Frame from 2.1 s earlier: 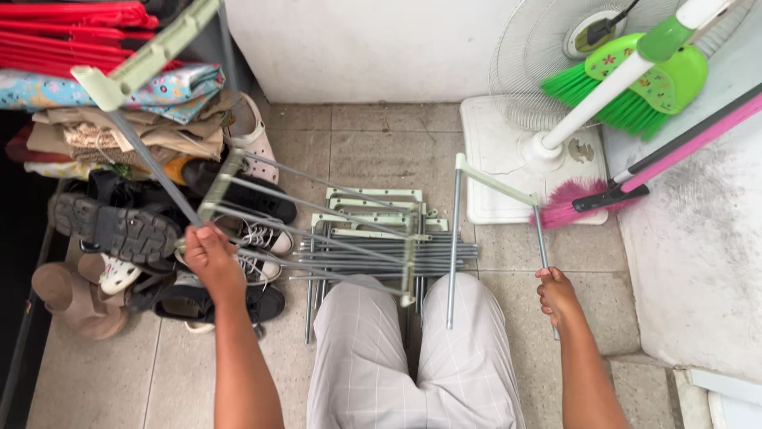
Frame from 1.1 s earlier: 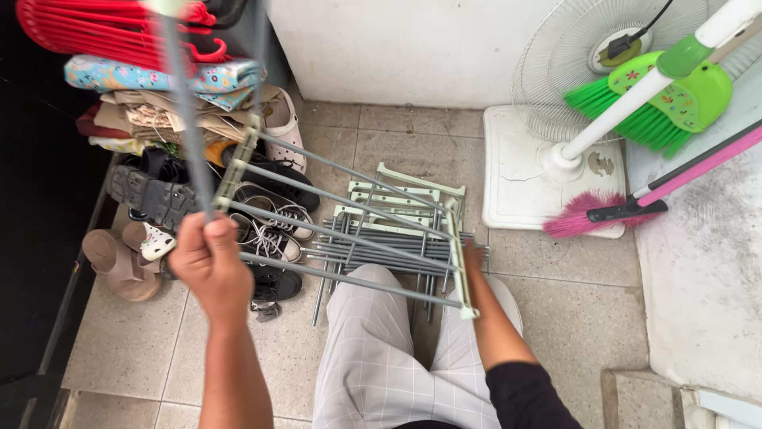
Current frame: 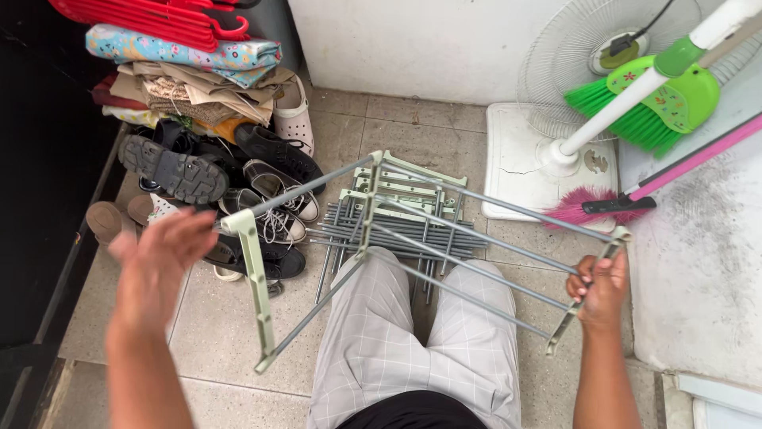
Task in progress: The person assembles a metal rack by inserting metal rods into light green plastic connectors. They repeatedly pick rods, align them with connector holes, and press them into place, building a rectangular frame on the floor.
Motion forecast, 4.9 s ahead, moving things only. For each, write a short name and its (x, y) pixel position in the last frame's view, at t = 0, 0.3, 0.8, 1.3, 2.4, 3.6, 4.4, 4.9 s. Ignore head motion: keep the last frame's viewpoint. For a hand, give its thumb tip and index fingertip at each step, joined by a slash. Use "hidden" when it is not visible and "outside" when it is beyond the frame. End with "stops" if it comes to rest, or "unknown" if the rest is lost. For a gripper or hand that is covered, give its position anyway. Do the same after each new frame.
U-shaped frame of one green connector and two rods: (256, 290) (272, 349) (295, 372) (303, 371) (302, 369) hidden (281, 295) (248, 261)
light green plastic connector: (370, 205) (370, 210) (375, 214) (380, 210) (389, 205) (386, 188) (409, 187) (423, 202)
light green plastic connector: (587, 290) (601, 284) (577, 294) (583, 290) (587, 289) (579, 303) (643, 295) (716, 322)
gray metal rod: (498, 200) (496, 211) (494, 225) (505, 240) (510, 238) (500, 238) (546, 217) (591, 222)
gray metal rod: (482, 236) (481, 237) (483, 245) (487, 251) (494, 252) (489, 251) (529, 238) (568, 259)
gray metal rod: (470, 267) (473, 261) (473, 260) (475, 261) (483, 262) hidden (517, 255) (551, 285)
gray metal rod: (458, 293) (468, 280) (465, 270) (463, 270) (472, 273) hidden hidden hidden
left hand: (121, 237)/(197, 210) (353, 174)/(333, 166) (379, 188)/(371, 201) (388, 197)/(391, 194) (389, 191)/(390, 202) (372, 194)/(372, 190) (395, 165)/(393, 168) (415, 161)/(405, 162)
right hand: (605, 258)/(604, 244) (615, 262)/(614, 238) (586, 278)/(583, 230) (395, 200)/(397, 196) (402, 195)/(401, 197) (402, 188)/(386, 166) (412, 156)/(408, 148) (429, 159)/(429, 150)

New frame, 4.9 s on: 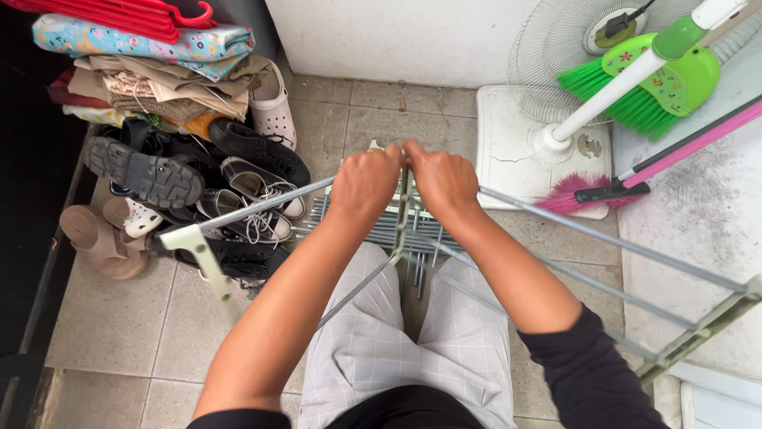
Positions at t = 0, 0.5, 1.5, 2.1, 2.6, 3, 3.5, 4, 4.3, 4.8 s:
U-shaped frame of one green connector and two rods: (214, 276) (273, 314) (329, 371) (248, 330) (286, 266) (317, 237) (333, 228) (331, 214) stops
light green plastic connector: (404, 205) (406, 173) (418, 177) (441, 146) (456, 106) (443, 103) (395, 135) (349, 187) (287, 207) (267, 179)
light green plastic connector: (702, 334) (649, 265) (660, 273) (671, 288) (612, 274) (585, 239) (569, 189) (534, 203) (512, 186) (534, 200)
gray metal rod: (577, 226) (549, 191) (558, 210) (588, 197) (580, 180) (562, 162) (511, 141) (454, 151) (397, 141) (410, 128)
gray metal rod: (554, 265) (536, 217) (546, 219) (560, 220) (541, 199) (524, 176) (484, 166) (430, 176) (397, 181) (403, 175)
gray metal rod: (536, 292) (518, 233) (534, 229) (520, 213) (510, 202) (489, 179) (461, 189) (422, 208) (398, 219) (397, 216)
gray metal rod: hidden hidden (522, 235) (502, 218) (487, 206) (467, 193) (440, 206) (426, 248) (401, 254) (391, 251)
left hand: (393, 160)/(383, 162) (395, 142)/(392, 147) (408, 146)/(404, 168) (331, 132)/(336, 128) (310, 104)/(306, 118) (343, 91)/(340, 98) (373, 132)/(371, 132) (353, 178)/(360, 187) (288, 191)/(302, 202) (268, 161)/(285, 172)
right hand: (409, 159)/(409, 149) (412, 141)/(410, 127) (428, 148)/(420, 133) (439, 121)/(429, 112) (486, 79)/(493, 66) (476, 75)/(479, 61) (430, 101)/(414, 88) (399, 150)/(399, 107) (508, 193)/(529, 167) (521, 221)/(527, 205)

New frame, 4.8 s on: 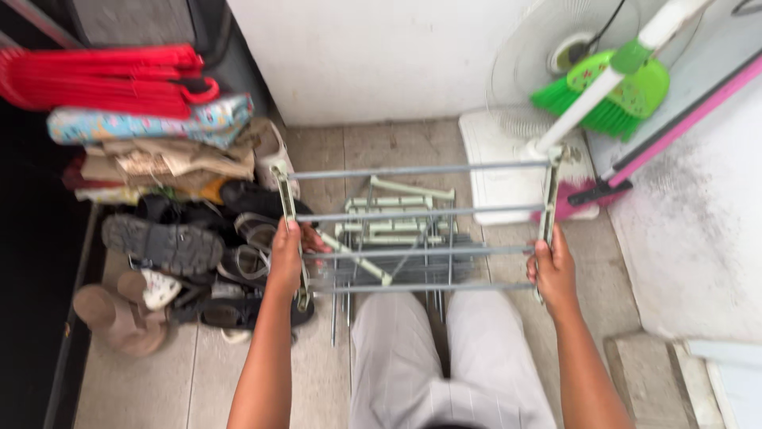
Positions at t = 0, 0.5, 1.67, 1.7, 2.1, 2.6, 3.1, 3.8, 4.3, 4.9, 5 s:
light green plastic connector: (292, 236) (334, 263) (371, 311) (371, 311) (360, 310) (327, 304) (304, 336) (295, 381) (358, 275) (347, 317) (349, 315)
light green plastic connector: (549, 220) (542, 232) (607, 319) (604, 319) (558, 292) (546, 266) (521, 293) (515, 301) (560, 280) (545, 288) (548, 287)
gray metal rod: (419, 169) (437, 195) (493, 259) (493, 259) (460, 244) (433, 229) (409, 260) (393, 301) (376, 220) (400, 238) (400, 232)
gray metal rod: (419, 213) (435, 235) (493, 299) (492, 299) (465, 280) (434, 268) (407, 294) (401, 333) (453, 261) (442, 288) (444, 286)
gray metal rod: (419, 253) (434, 272) (491, 339) (490, 339) (463, 319) (439, 306) (417, 332) (416, 369) (455, 295) (450, 322) (451, 321)
gray metal rod: (419, 287) (432, 307) (490, 379) (490, 379) (464, 356) (444, 343) (425, 365) (432, 405) (458, 329) (456, 358) (456, 357)
left hand: (292, 220)/(307, 227) (341, 245)/(342, 241) (363, 248)/(380, 262) (363, 249)/(380, 263) (349, 242)/(364, 257) (311, 238)/(330, 253) (454, 248)/(449, 233) (485, 265)/(482, 266) (455, 229)/(467, 219) (459, 254)/(466, 248) (468, 251)/(467, 243)
right hand: (538, 240)/(540, 224) (517, 236)/(535, 211) (399, 252)/(381, 244) (402, 251)/(382, 243) (393, 254)/(390, 237) (537, 226)/(558, 210) (508, 247)/(506, 230) (505, 268)/(500, 256) (556, 242)/(556, 228) (536, 251)/(532, 241) (536, 249)/(532, 239)

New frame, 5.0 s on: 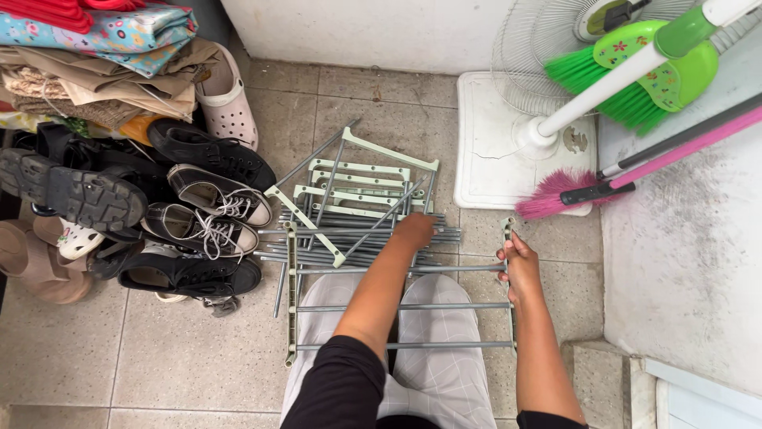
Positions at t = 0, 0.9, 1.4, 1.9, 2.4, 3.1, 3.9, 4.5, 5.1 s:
light green plastic connector: (292, 292) (239, 325) (240, 298) (252, 307) (263, 290) (287, 272) (308, 280) (215, 269) (145, 253)
light green plastic connector: (511, 284) (488, 279) (494, 269) (492, 279) (503, 283) (516, 307) (525, 315) (428, 227) (452, 153)
gray metal rod: (354, 209) (351, 77) stops
gray metal rod: (401, 269) (359, 280) (363, 252) (372, 268) (386, 262) (412, 275) (430, 292) (490, 254) (364, 250)
gray metal rod: (404, 307) (373, 420) (366, 390) (366, 414) (378, 398) (396, 396) (410, 411) (324, 291) (316, 237)
gray metal rod: (404, 346) (377, 361) (375, 338) (379, 348) (387, 342) (389, 345) (404, 362) (337, 305) (340, 269)
left hand: (434, 233)/(435, 222) (467, 271)/(470, 268) (480, 253)/(479, 246) (449, 271)/(445, 256) (267, 280)/(272, 278) (291, 269)/(304, 268) (308, 283)/(322, 289) (210, 264)/(230, 269) (131, 250)/(163, 257)
right hand: (505, 241)/(504, 229) (484, 246)/(477, 236) (499, 243)/(483, 243) (492, 241)/(477, 253) (512, 248)/(495, 257) (335, 291)/(331, 263) (353, 281)/(346, 276) (454, 217)/(443, 196) (361, 251)/(371, 251)

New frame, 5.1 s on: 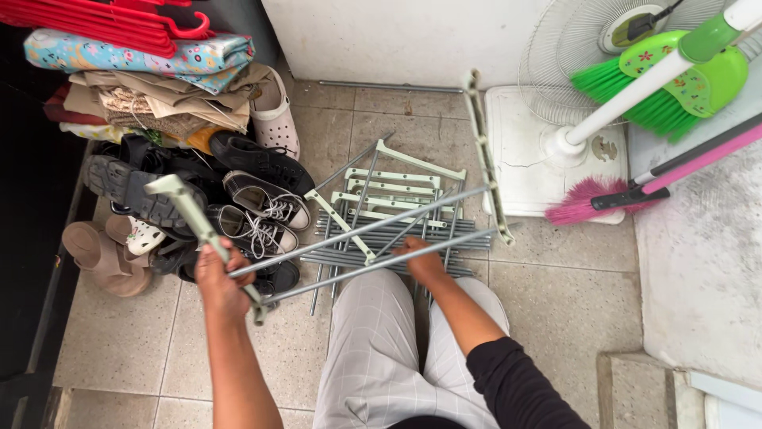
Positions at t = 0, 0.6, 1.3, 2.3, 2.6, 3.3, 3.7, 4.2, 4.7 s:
light green plastic connector: (214, 244) (258, 226) (239, 233) (390, 116) (375, 95) (269, 171) (270, 204) (286, 225) (275, 246)
light green plastic connector: (486, 158) (481, 178) (494, 218) (614, 218) (592, 205) (510, 181) (509, 191) (514, 193) (516, 174)
gray metal rod: (361, 231) (376, 225) (361, 250) (360, 237) (392, 231) (448, 137) stops
gray metal rod: (379, 266) (384, 259) (372, 284) (468, 222) (447, 206) (385, 237) (385, 256) (389, 266) (388, 276)
left hand: (204, 241)/(229, 249) (251, 222)/(270, 228) (453, 249)/(449, 234) (472, 288)/(476, 284) (464, 263)/(476, 259) (487, 245)/(478, 237) (492, 257)/(484, 255) (496, 266)/(494, 265) (499, 257)/(490, 259)
right hand: (397, 254)/(406, 254) (473, 278)/(465, 276) (495, 239)/(481, 230) (604, 236)/(594, 226) (584, 221)/(568, 212) (510, 199)/(497, 192) (512, 207)/(496, 199) (522, 213)/(501, 204) (517, 223)/(508, 235)

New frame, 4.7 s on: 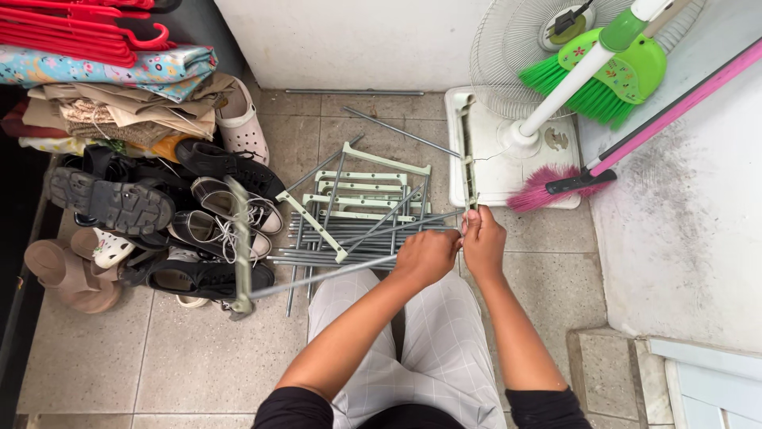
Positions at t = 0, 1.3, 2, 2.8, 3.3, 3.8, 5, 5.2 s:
light green plastic connector: (242, 244) (260, 149) (387, 132) (354, 175) (329, 179) (334, 184) (357, 127) (355, 132)
light green plastic connector: (468, 164) (434, 220) (445, 213) stops
gray metal rod: (355, 92) (355, 92) (355, 92) (355, 92) (355, 92) (355, 92) (370, 63) (367, 74)
gray metal rod: (404, 132) (404, 132) (404, 132) (404, 132) (404, 132) (404, 132) (392, 91) (388, 95)
gray metal rod: (355, 268) (352, 241) (382, 222) (377, 262) (421, 250) (425, 253) hidden hidden
left hand: (457, 243)/(450, 246) (460, 275)/(449, 272) (455, 331)/(462, 327) (325, 210)/(330, 228) (325, 214)/(347, 217) (339, 214)/(358, 213) (358, 152)/(356, 151) (356, 154)/(357, 155)
right hand: (471, 210)/(465, 222) (438, 231)/(432, 238) (380, 230)/(372, 211) (386, 260)/(380, 270) (387, 239)/(371, 226) (372, 247)/(367, 251) (405, 109)/(401, 101) (401, 111)/(400, 105)

